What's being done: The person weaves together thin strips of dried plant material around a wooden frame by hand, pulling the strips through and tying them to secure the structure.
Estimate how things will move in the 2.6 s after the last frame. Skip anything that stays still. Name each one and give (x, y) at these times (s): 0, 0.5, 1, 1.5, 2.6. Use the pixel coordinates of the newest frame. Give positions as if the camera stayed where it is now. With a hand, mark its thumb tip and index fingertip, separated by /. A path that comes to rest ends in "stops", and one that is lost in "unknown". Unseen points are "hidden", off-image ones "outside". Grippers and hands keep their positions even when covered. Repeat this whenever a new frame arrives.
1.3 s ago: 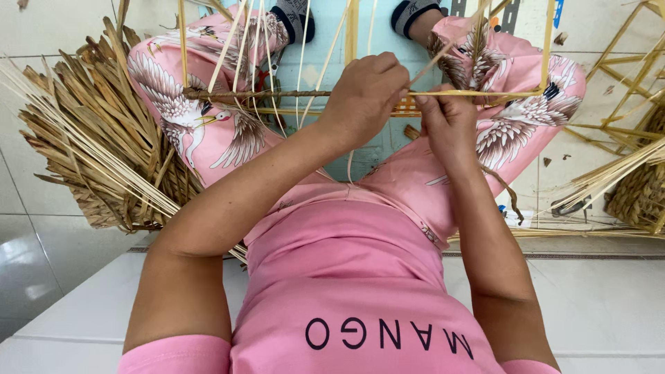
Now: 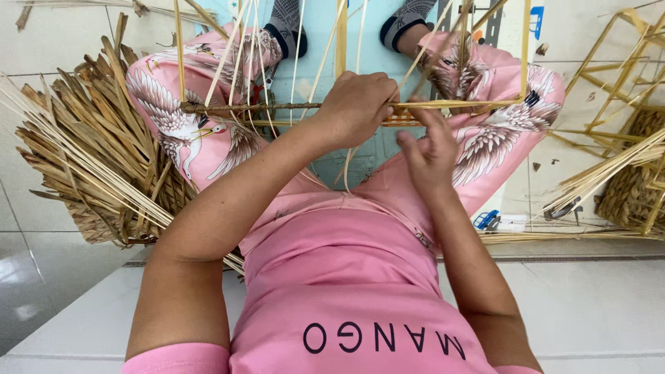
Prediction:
yellow rectangular basket frame with pale ribs: (341, 68) (337, 70) (338, 68) (338, 67) (326, 68)
brown dried plant strip: (434, 60) (395, 154) (457, 48) (407, 165) (401, 117)
left hand: (390, 110)/(389, 105) (384, 106)/(401, 91) (398, 109)/(403, 101) (391, 112)/(404, 96) (375, 113)/(382, 103)
right hand: (406, 128)/(413, 115) (426, 121)/(413, 134) (597, 33)/(509, 35) (427, 139)/(413, 125) (398, 118)/(393, 119)

